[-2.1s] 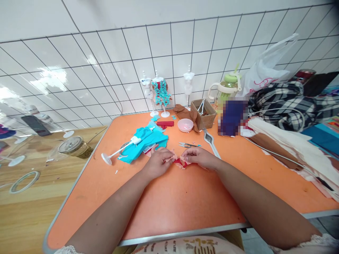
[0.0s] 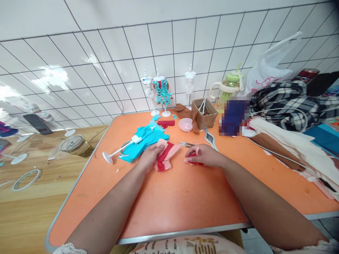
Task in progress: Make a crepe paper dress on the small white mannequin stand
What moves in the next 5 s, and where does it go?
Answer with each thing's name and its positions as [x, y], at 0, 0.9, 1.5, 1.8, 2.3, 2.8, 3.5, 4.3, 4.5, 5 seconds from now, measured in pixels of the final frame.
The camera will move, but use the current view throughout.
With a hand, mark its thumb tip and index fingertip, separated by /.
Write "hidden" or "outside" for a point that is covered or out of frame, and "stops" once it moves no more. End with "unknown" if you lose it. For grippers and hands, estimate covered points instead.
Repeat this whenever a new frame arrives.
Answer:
pink and red pleated crepe paper panel: [166, 155] [181, 165] hidden hidden hidden hidden hidden hidden hidden hidden
pink and red pleated crepe paper panel: [194, 157] [199, 156] [178, 162] [179, 163] [181, 163] [182, 167] [181, 170] [185, 164] [187, 161] [188, 155]
left hand: [166, 146]/[169, 150] [177, 157]/[178, 152] [174, 153]/[173, 151] [174, 153]/[171, 148] [173, 154]/[174, 150] [178, 157]/[179, 152] [181, 155]/[179, 155] [187, 149]/[184, 148] [187, 148]/[186, 148] [186, 145]/[184, 149]
right hand: [188, 161]/[188, 159] [200, 141]/[199, 140] [184, 154]/[183, 150] [185, 157]/[185, 153] [190, 156]/[190, 156] [189, 159]/[189, 159] [186, 157]/[184, 158] [188, 150]/[189, 149] [189, 146]/[191, 147] [195, 136]/[189, 140]

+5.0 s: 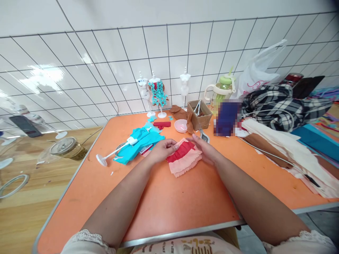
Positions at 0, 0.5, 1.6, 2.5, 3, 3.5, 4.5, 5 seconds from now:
pink and red pleated crepe paper panel: hidden hidden [168, 157] [164, 152] [163, 154] [166, 139] [174, 151] [173, 154]
pink and red pleated crepe paper panel: [183, 156] [177, 152] [169, 156] [165, 152] [164, 154] [174, 156] [201, 147] [214, 143]
small metal thread snips: [180, 147] [180, 147] [180, 147] [180, 147] [180, 147] [180, 147] [180, 147] [195, 147]
left hand: [182, 146]/[179, 149] [175, 140]/[173, 144] [172, 145]/[163, 151] [167, 140]/[165, 143] [165, 138]/[160, 145] [159, 131]/[157, 141] [175, 168]/[178, 169] [172, 168]/[162, 167]
right hand: [190, 137]/[184, 141] [186, 144]/[186, 146] [198, 146]/[198, 141] [175, 160]/[173, 149] [178, 162]/[177, 155] [183, 155]/[185, 155] [203, 137]/[201, 138] [195, 149]/[196, 148]

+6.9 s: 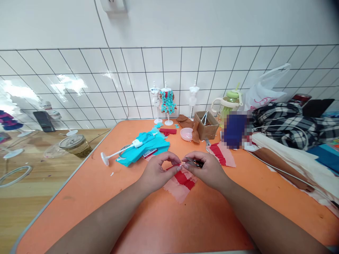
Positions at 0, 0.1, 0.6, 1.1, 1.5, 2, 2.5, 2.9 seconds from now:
pink and red pleated crepe paper panel: [182, 182] [181, 182] [178, 178] [177, 180] [180, 180] [175, 175] [172, 172] [168, 193]
small metal thread snips: [194, 162] [195, 159] [194, 157] [192, 158] [193, 158] [192, 158] [206, 146] [186, 166]
left hand: [181, 166]/[180, 165] [180, 165]/[181, 167] [177, 164]/[181, 165] [176, 163]/[179, 165] [181, 167]/[180, 158] [177, 162]/[176, 155] [167, 171]/[170, 170] [165, 189]/[171, 181]
right hand: [184, 164]/[185, 164] [184, 163]/[187, 165] [182, 162]/[181, 163] [182, 163]/[182, 166] [184, 160]/[186, 167] [185, 157]/[185, 159] [196, 148]/[191, 146] [181, 176]/[185, 174]

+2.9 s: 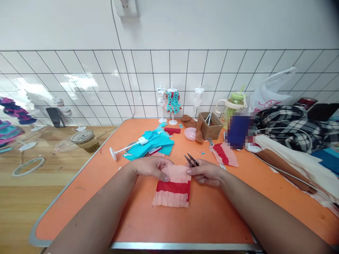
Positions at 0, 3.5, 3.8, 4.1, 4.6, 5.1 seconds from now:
pink and red pleated crepe paper panel: [173, 186] [169, 151] stops
small metal thread snips: [192, 161] [187, 172] stops
left hand: [172, 182]/[176, 176] [179, 153]/[177, 155] [179, 153]/[177, 154] unknown
right hand: [186, 171]/[189, 170] [184, 157]/[182, 167] stops

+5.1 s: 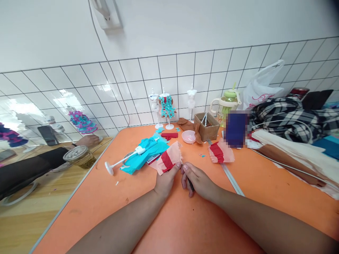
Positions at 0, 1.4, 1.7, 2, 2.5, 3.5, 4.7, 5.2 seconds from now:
pink and red pleated crepe paper panel: [168, 159] [167, 160] [168, 159] [168, 160] [169, 160] [169, 159] [175, 160] [164, 152]
small metal thread snips: [189, 180] [188, 180] [189, 180] [189, 178] [188, 176] [187, 165] [193, 162] [189, 174]
left hand: [180, 162]/[178, 160] [180, 163]/[179, 163] [180, 163]/[180, 161] [181, 163]/[180, 161] [181, 163]/[180, 161] [177, 163]/[175, 159] [181, 160]/[180, 154] [173, 155]/[171, 150]
right hand: [183, 164]/[182, 174] [184, 165]/[183, 175] [185, 164]/[184, 174] [186, 165]/[184, 174] [185, 164]/[185, 175] [187, 163]/[189, 173] [185, 166]/[188, 167] [186, 162]/[183, 171]

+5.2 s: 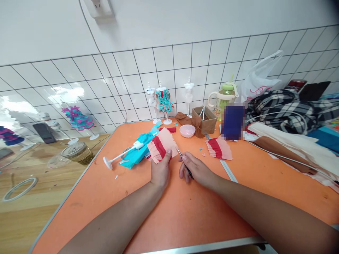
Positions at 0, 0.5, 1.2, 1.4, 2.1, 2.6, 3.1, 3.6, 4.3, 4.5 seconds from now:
pink and red pleated crepe paper panel: [162, 146] [164, 146] [165, 147] [165, 147] [165, 146] [186, 159] [177, 170] [172, 170] [171, 165] [170, 164]
left hand: [170, 149]/[168, 144] [175, 153]/[170, 145] [177, 154]/[171, 144] [177, 155]/[171, 144] [179, 156]/[171, 144] [149, 141]/[153, 132] [173, 162]/[180, 159] [177, 160]/[179, 159] [176, 157]/[177, 159] [175, 156]/[176, 157]
right hand: [183, 155]/[180, 163] [184, 155]/[181, 163] [185, 154]/[182, 164] [184, 154]/[183, 164] [184, 154]/[183, 164] [191, 162]/[196, 170] [190, 162]/[194, 170] [184, 163]/[186, 167] [184, 160]/[187, 167] [184, 160]/[188, 168]

